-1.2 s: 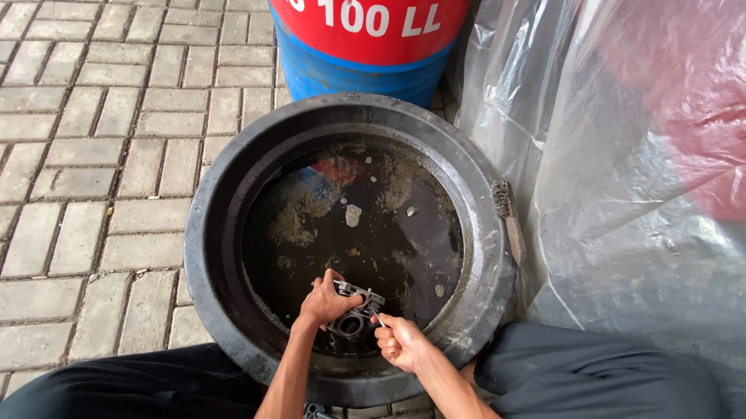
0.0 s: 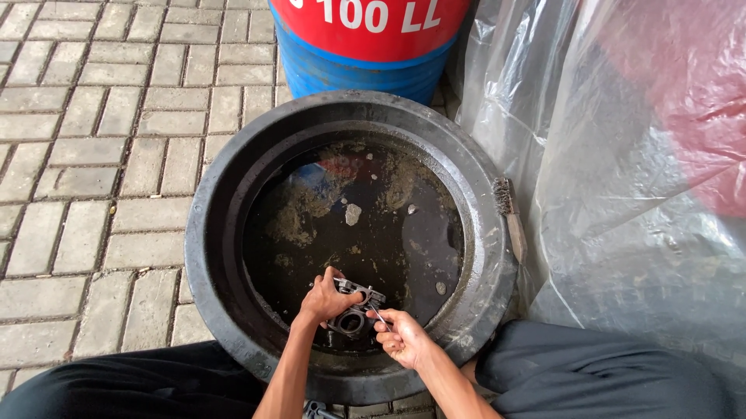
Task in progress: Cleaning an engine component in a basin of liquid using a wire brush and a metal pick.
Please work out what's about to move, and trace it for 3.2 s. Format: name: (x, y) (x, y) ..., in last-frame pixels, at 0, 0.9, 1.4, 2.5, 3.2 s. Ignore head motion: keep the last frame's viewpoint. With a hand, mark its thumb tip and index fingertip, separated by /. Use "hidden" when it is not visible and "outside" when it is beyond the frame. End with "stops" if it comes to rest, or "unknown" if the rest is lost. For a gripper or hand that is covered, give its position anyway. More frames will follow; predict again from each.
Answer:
grey metal cylinder head: (353, 311) (352, 311) (353, 310) (353, 304) (371, 310)
thin metal pick: (382, 321) (380, 309) (378, 312) (427, 282) (429, 279)
left hand: (358, 298)/(338, 279) (360, 300)/(338, 280) (360, 299)/(339, 279) (363, 293)/(342, 277) (402, 325)/(379, 288)
right hand: (381, 313)/(371, 314) (390, 312)/(387, 325) (380, 310)/(378, 322) (427, 280)/(419, 276) (428, 278)/(421, 275)

